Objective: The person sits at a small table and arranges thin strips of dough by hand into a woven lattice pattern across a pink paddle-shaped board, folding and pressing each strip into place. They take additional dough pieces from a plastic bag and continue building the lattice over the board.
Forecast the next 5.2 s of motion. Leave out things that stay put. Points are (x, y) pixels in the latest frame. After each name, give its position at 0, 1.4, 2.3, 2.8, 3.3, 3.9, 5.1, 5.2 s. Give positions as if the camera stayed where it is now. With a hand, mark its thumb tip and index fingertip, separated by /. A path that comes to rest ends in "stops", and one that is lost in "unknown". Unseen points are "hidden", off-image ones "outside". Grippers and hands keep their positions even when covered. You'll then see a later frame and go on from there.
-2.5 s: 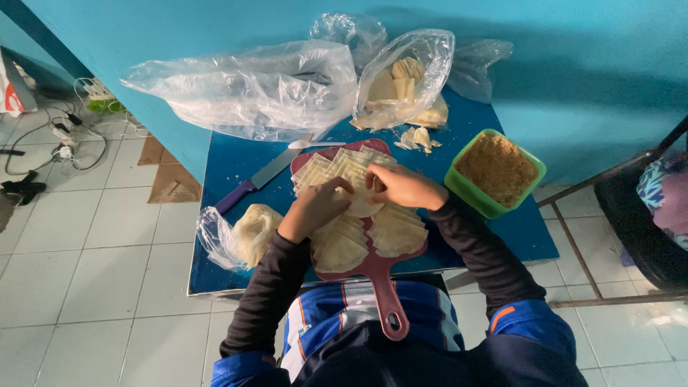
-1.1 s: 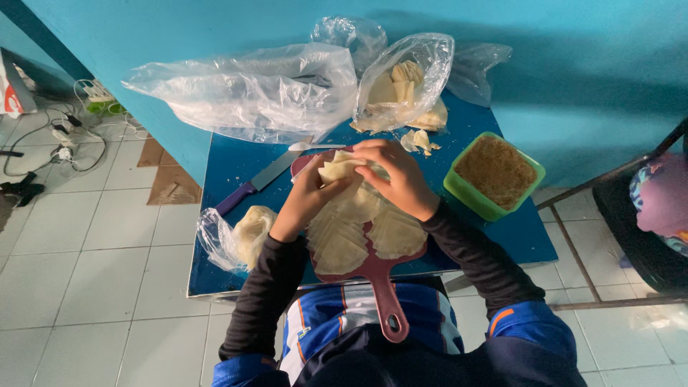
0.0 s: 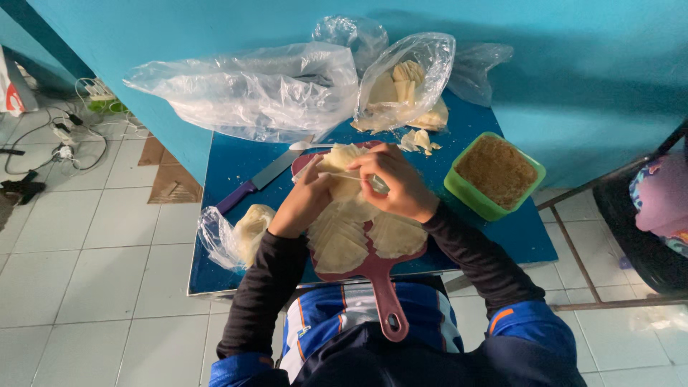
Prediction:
stack of thin dough wrappers: (340, 163) (330, 192) (340, 205) (340, 207) (341, 183) (348, 166) (328, 202) (330, 209)
thin dough wrapper: (346, 183) (359, 192) (362, 209) stops
left hand: (333, 173)/(334, 149) (343, 185)/(340, 177) (349, 214)/(348, 201) (353, 211)/(352, 203) (331, 175)/(341, 156) (351, 181)/(345, 163) (325, 176)/(340, 173) (340, 175)/(355, 185)
right hand: (363, 179)/(366, 176) (370, 186)/(372, 177) (375, 212)/(377, 200) (375, 213)/(376, 202) (356, 192)/(344, 170) (362, 169)/(363, 145) (379, 156)/(380, 145) (379, 156)/(378, 146)

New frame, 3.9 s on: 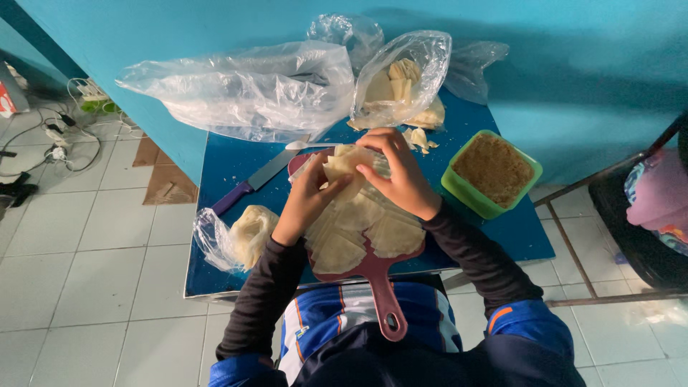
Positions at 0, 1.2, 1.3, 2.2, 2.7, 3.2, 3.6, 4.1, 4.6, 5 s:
stack of thin dough wrappers: (345, 166) (325, 202) (327, 208) (318, 239) (319, 240) (316, 234) (340, 179) (338, 165) (341, 165) (342, 170)
thin dough wrapper: hidden (373, 171) (372, 172) (364, 217) (363, 220) stops
left hand: (348, 180)/(342, 162) (322, 176)/(337, 173) (337, 174)/(352, 184) (345, 223)/(348, 211) (344, 227)/(349, 217) (344, 210)/(339, 207) (337, 190)/(336, 149) (339, 183)/(338, 165) (341, 182)/(341, 171) (322, 175)/(328, 168)
right hand: (359, 168)/(360, 144) (376, 155)/(377, 144) (376, 155)/(374, 144) (369, 212)/(367, 195) (367, 216)/(368, 201) (357, 195)/(362, 186) (345, 197)/(343, 171) (353, 176)/(352, 158) (358, 171)/(361, 166) (362, 172)/(365, 167)

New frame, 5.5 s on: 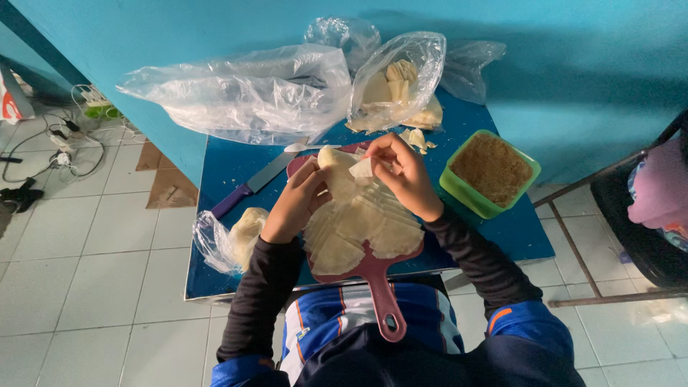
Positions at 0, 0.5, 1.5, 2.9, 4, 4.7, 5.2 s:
stack of thin dough wrappers: (337, 172) (324, 161) (339, 158) (341, 186) (323, 234) (325, 241) (321, 241)
torn dough scrap: (361, 169) (371, 173) (444, 138) stops
thin dough wrapper: hidden hidden hidden (352, 199) (363, 216) (364, 225) (362, 228)
left hand: (321, 170)/(333, 163) (309, 160)/(317, 157) (337, 177)/(336, 171) (347, 183)/(342, 174) (347, 216)/(345, 205) (348, 230)/(351, 218) (346, 214)/(349, 216)
right hand: (373, 165)/(370, 156) (380, 161)/(372, 157) (356, 173)/(356, 161) (355, 186)/(342, 172) (372, 214)/(352, 187) (377, 226)/(361, 199) (376, 226)/(364, 201)

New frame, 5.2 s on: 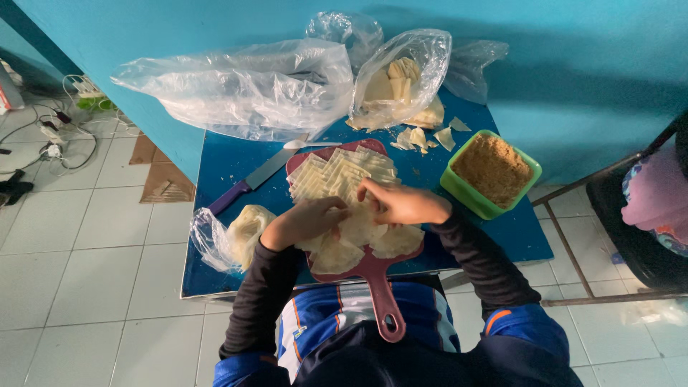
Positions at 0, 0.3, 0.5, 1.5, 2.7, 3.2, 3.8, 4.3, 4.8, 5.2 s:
stack of thin dough wrappers: (318, 239) (326, 209) (339, 190) (348, 175) (343, 172) (320, 224) (326, 243) (336, 224) stops
thin dough wrapper: hidden hidden hidden hidden hidden (369, 195) (364, 232) (365, 233) stops
left hand: (344, 212)/(347, 214) (335, 194)/(346, 176) (333, 200)/(335, 154) (341, 190)/(351, 179) (342, 185)/(348, 181) (336, 191)/(348, 194) (348, 235)/(345, 213) (351, 235)/(350, 219) stops
right hand: (374, 225)/(362, 199) (357, 209)/(354, 194) (348, 206)/(340, 166) (363, 174)/(368, 166) (358, 183)/(359, 179) (368, 176)/(371, 170) (377, 228)/(358, 195) (391, 224)/(388, 213) (383, 237)/(391, 229) (389, 234)/(393, 228)

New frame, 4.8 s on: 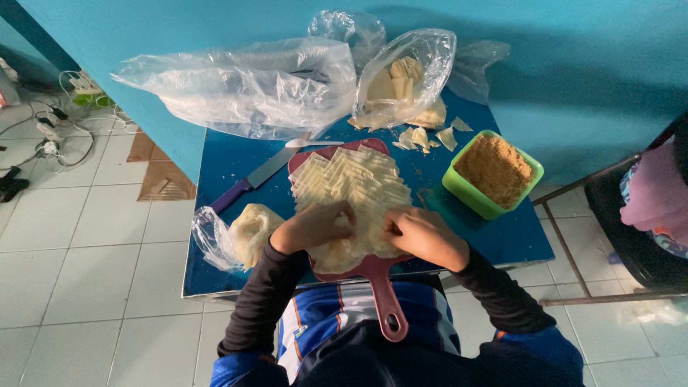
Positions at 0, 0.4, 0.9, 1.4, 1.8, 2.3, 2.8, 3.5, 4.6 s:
stack of thin dough wrappers: (340, 223) (341, 222) (341, 222) (357, 193) (367, 177) (359, 188) (362, 194) (351, 186) (343, 242)
thin dough wrapper: hidden hidden hidden hidden hidden hidden hidden (366, 193) (364, 233)
left hand: (351, 235)/(349, 221) (352, 234)/(353, 219) (353, 231)/(352, 223) (361, 208)/(358, 157) (358, 196)/(356, 169) (355, 195)/(362, 179) (353, 184)/(361, 188) (339, 174)/(350, 176) (357, 238)/(346, 222)
right hand: (383, 236)/(392, 229) (389, 234)/(394, 227) (391, 233)/(396, 224) (360, 212)/(365, 188) (371, 196)/(377, 181) (375, 192)/(382, 179) (375, 188)/(376, 179) (378, 194)/(381, 189) (378, 236)/(367, 210)

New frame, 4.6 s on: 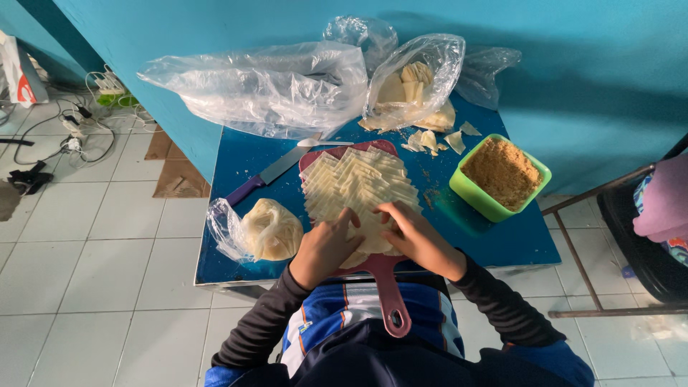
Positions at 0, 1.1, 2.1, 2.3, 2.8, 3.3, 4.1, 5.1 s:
stack of thin dough wrappers: (349, 242) (343, 236) (371, 217) (371, 217) (367, 217) (346, 212) (349, 242) (352, 244)
thin dough wrapper: hidden hidden hidden hidden hidden (387, 230) (371, 242) (371, 244)
left hand: (364, 238)/(354, 222) (346, 227)/(355, 213) (370, 223)/(375, 211) (369, 223)/(373, 223) (369, 222)/(371, 218) (347, 204)/(351, 187) (359, 242)/(354, 234) (365, 247)/(353, 232)
right hand: (384, 237)/(375, 210) (380, 231)/(376, 212) (388, 225)/(391, 212) (390, 225)/(393, 214) (387, 228)/(385, 219) (400, 226)/(403, 219) (387, 244)/(374, 216) (385, 245)/(374, 217)

